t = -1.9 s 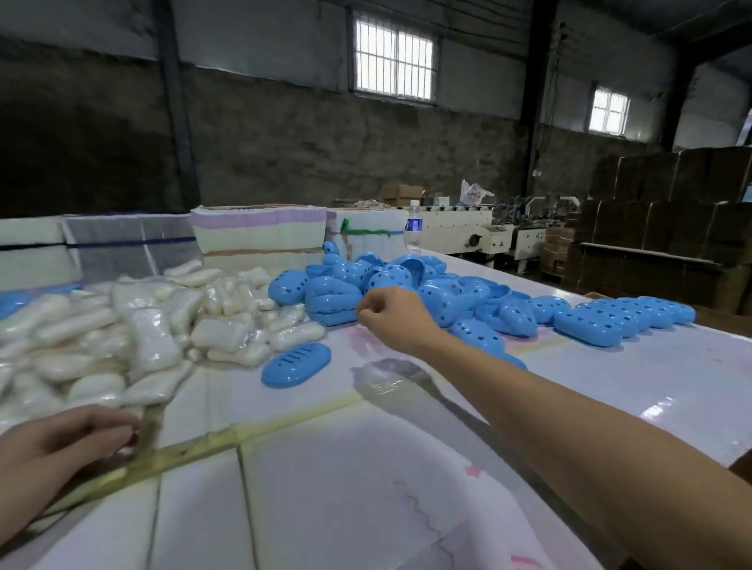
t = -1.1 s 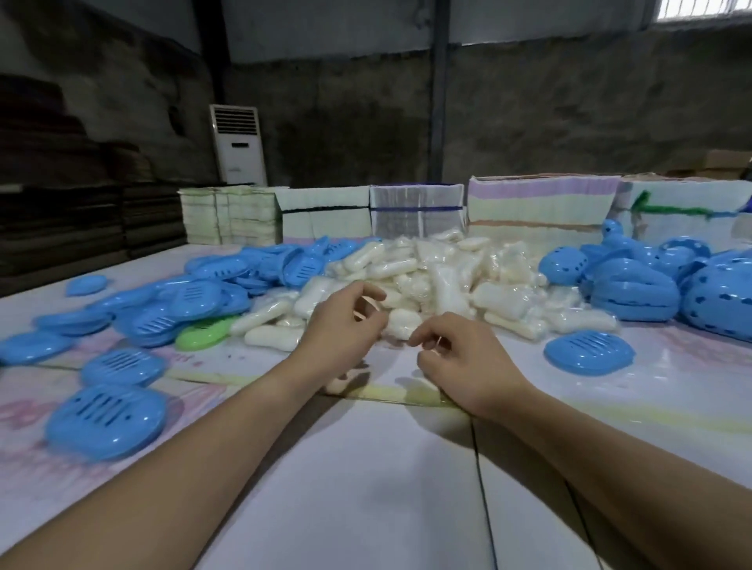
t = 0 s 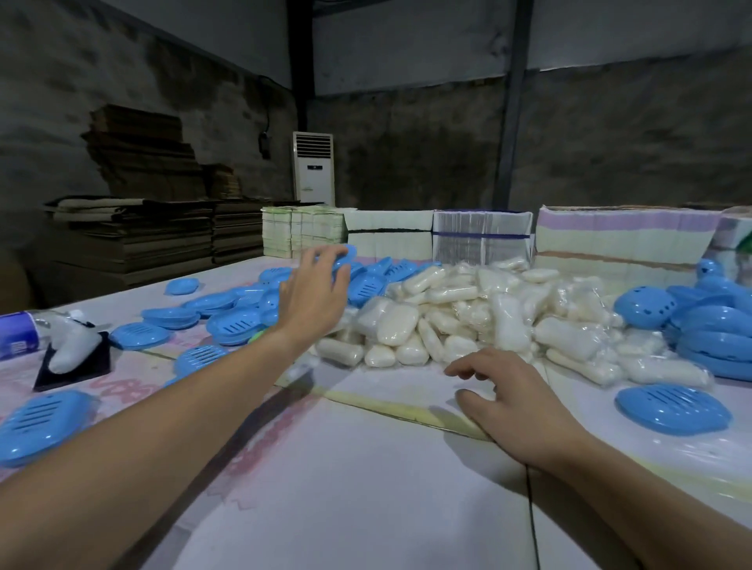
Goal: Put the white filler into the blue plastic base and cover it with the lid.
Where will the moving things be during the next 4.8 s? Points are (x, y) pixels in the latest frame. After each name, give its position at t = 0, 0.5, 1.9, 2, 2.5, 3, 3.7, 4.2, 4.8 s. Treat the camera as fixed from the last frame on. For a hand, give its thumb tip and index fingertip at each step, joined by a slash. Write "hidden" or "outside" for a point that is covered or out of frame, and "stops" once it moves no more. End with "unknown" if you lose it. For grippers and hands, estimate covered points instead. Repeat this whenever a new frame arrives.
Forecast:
blue slotted soap box base: (337, 260) (493, 392) (504, 422) (504, 421) (511, 417) (516, 418) (530, 409) (532, 414) (537, 416)
white wrapped soap bar: (509, 321) (509, 321) (512, 398) (507, 397) (508, 402) (506, 401) (522, 401) stops
blue lid with heart holes: (720, 323) (720, 323) (720, 323) (720, 323) (720, 323) (720, 323) (739, 331) outside (659, 306)
left hand: (345, 262)/(349, 250) (472, 354)/(480, 357) (487, 438)/(497, 370) (487, 435)/(497, 370) (487, 431)/(486, 384) (487, 429)/(491, 381) (498, 431)/(511, 374) (494, 431)/(507, 386) (495, 427)/(510, 381)
right hand: (456, 392)/(440, 377) (548, 343)/(540, 327) (529, 408)/(519, 375) (515, 411)/(505, 372) (554, 404)/(538, 387) (542, 396)/(532, 383) (695, 365)/(704, 299) (728, 344)/(727, 342) (648, 322)/(633, 276)

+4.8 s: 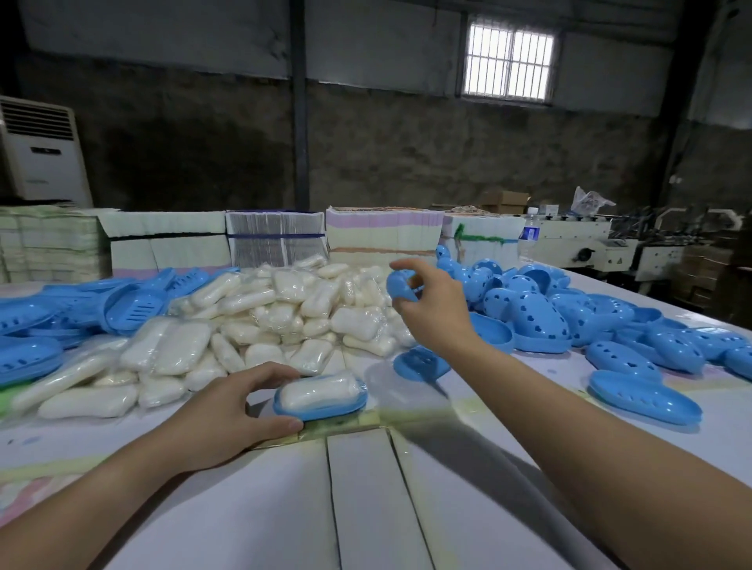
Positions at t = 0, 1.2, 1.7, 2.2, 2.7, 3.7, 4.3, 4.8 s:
blue slotted soap box base: (321, 405) (321, 409) (319, 409) (318, 409) (320, 410) (315, 408) (307, 388) (299, 362)
blue lid with heart holes: (408, 286) (318, 388) (315, 387) (314, 387) (315, 389) (308, 391) (303, 376) (301, 352)
left hand: (299, 425)/(307, 376) (301, 420)/(299, 353) (303, 418)/(298, 359) (304, 416)/(299, 364) (300, 415)/(296, 363) (301, 418)/(300, 364) (300, 384)/(287, 348) (295, 354)/(306, 346)
right hand: (402, 299)/(388, 264) (324, 405)/(312, 354) (320, 398)/(312, 356) (317, 398)/(316, 358) (322, 400)/(317, 362) (318, 419)/(305, 365) (310, 395)/(303, 359) (316, 353)/(299, 325)

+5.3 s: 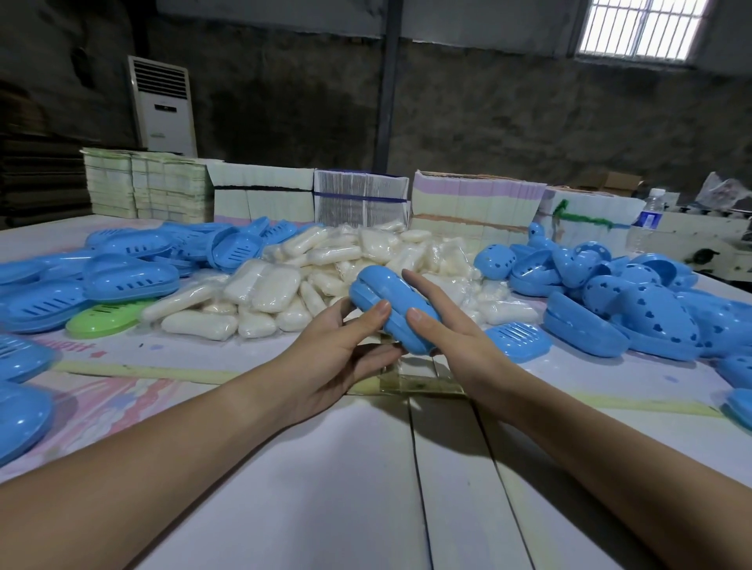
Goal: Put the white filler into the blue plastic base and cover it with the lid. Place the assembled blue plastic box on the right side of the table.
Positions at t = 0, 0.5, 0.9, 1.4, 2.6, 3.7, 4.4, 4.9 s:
blue slotted soap box base: (389, 315) (385, 317) (386, 321) (394, 326) (394, 331) (402, 337) (407, 344) (399, 317)
blue lid with heart holes: (401, 303) (396, 305) (397, 310) (405, 315) (405, 321) (414, 329) (417, 337) (403, 307)
left hand: (388, 303)/(393, 293) (388, 306)/(389, 297) (385, 307)/(390, 300) (394, 311)/(400, 302) (397, 319)/(408, 309) (406, 317)/(386, 291) (407, 326)/(406, 296) (393, 304)/(375, 278)
right hand: (407, 307)/(399, 267) (402, 312)/(393, 271) (394, 313)/(389, 269) (410, 306)/(397, 275) (405, 316)/(394, 276) (411, 310)/(398, 271) (407, 311)/(388, 281) (398, 341)/(398, 290)

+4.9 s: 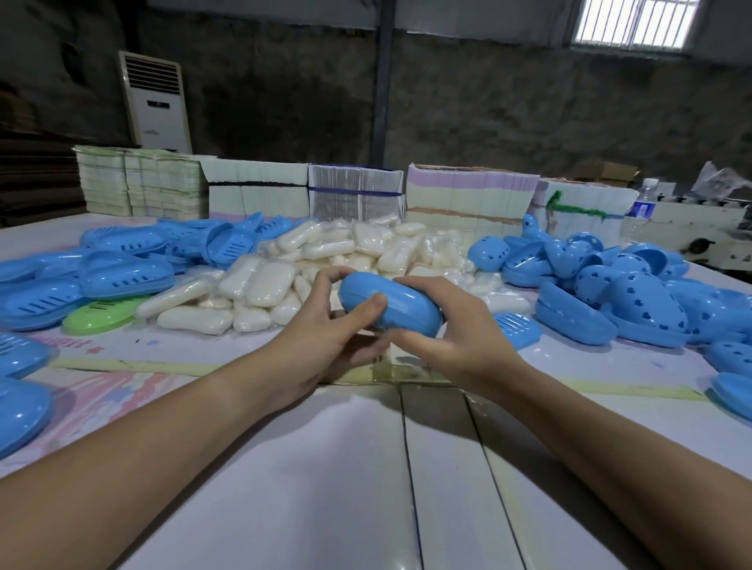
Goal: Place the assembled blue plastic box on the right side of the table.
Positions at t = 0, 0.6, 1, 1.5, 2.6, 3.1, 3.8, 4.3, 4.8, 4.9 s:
blue slotted soap box base: (389, 308) (407, 330) (640, 309) hidden outside hidden hidden hidden hidden hidden
blue lid with heart holes: (394, 299) (412, 310) (648, 293) hidden outside hidden hidden hidden hidden hidden
blue slotted soap box base: (127, 277) (127, 277) (127, 277) (127, 277) (127, 277) (127, 277) (141, 264) (116, 267) (336, 280) (379, 323)
left hand: (383, 296)/(366, 271) (392, 334)/(387, 279) (389, 339)/(391, 312) unknown
right hand: (388, 332)/(388, 282) (407, 321)/(392, 280) (634, 308)/(628, 265) unknown

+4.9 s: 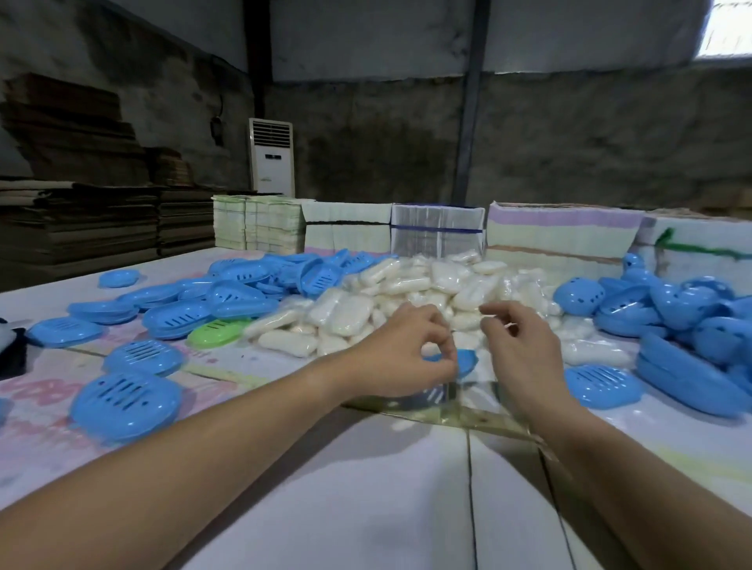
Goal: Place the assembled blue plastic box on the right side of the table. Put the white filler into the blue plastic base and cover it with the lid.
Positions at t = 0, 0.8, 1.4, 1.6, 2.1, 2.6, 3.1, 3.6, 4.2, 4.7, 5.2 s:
blue slotted soap box base: (447, 364) (423, 389) (433, 393) (443, 396) (452, 402) (461, 403) (472, 404) (477, 404) (463, 405) (454, 404) (456, 402)
white wrapped soap bar: hidden hidden (484, 357) (474, 361) (454, 391) (459, 392) (461, 393) (463, 392) (459, 394) (441, 397) hidden
blue lid with heart holes: (692, 367) (692, 367) (692, 367) (692, 367) (692, 367) (692, 367) (696, 380) (623, 323) (477, 346) (461, 383) (459, 378)
left hand: (459, 366)/(450, 372) (433, 409)/(426, 368) (438, 415)/(433, 375) (442, 416)/(436, 378) (441, 413)/(439, 367) (449, 414)/(444, 368) (452, 416)/(449, 367) (453, 417)/(452, 369) (448, 416)/(451, 377) (452, 412)/(447, 354) (450, 407)/(447, 354)
right hand: (487, 316)/(477, 303) (435, 351)/(441, 336) (497, 353)/(505, 334) (488, 364)/(480, 339) (483, 385)/(471, 354) (535, 344)/(529, 325) (642, 365)/(632, 335) (611, 339)/(583, 300) (484, 353)/(482, 301) (462, 393)/(472, 370) (454, 405)/(454, 348)

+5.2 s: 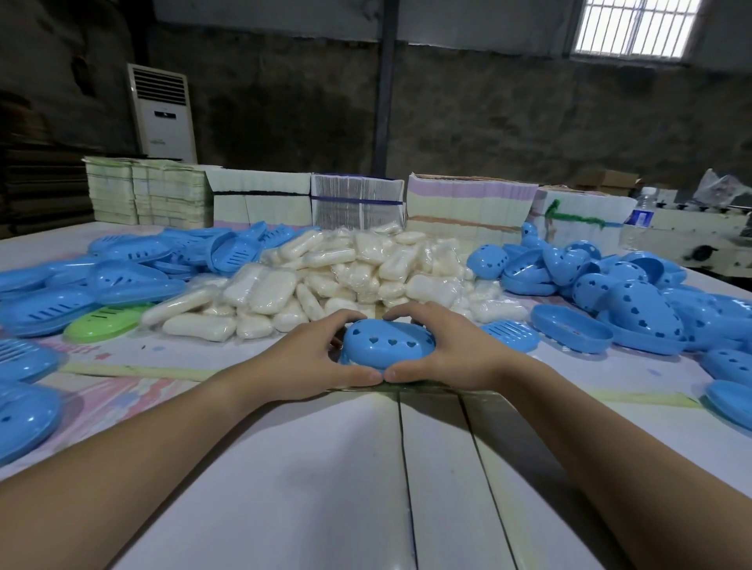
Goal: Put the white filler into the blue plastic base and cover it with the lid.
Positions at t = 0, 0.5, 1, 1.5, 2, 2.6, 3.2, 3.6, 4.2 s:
blue slotted soap box base: (387, 365) (385, 368) (375, 344) (363, 306) (363, 310) (359, 303) (369, 317) stops
blue lid with heart holes: (388, 343) (387, 346) (385, 333) (376, 293) (376, 297) (366, 291) (377, 306) stops
left hand: (380, 372)/(376, 321) (375, 374)/(373, 321) (373, 347)/(365, 305) (360, 300)/(349, 274) (359, 296)/(346, 278) (355, 284)/(341, 274) (364, 296)/(357, 294) (369, 294)/(361, 279) (357, 278)/(361, 272)
right hand: (384, 370)/(382, 316) (388, 368)/(379, 319) (390, 360)/(383, 307) (379, 312)/(378, 279) (381, 308)/(375, 268) (375, 293)/(369, 258) (378, 310)/(369, 266) (377, 307)/(376, 263) (377, 302)/(375, 261)

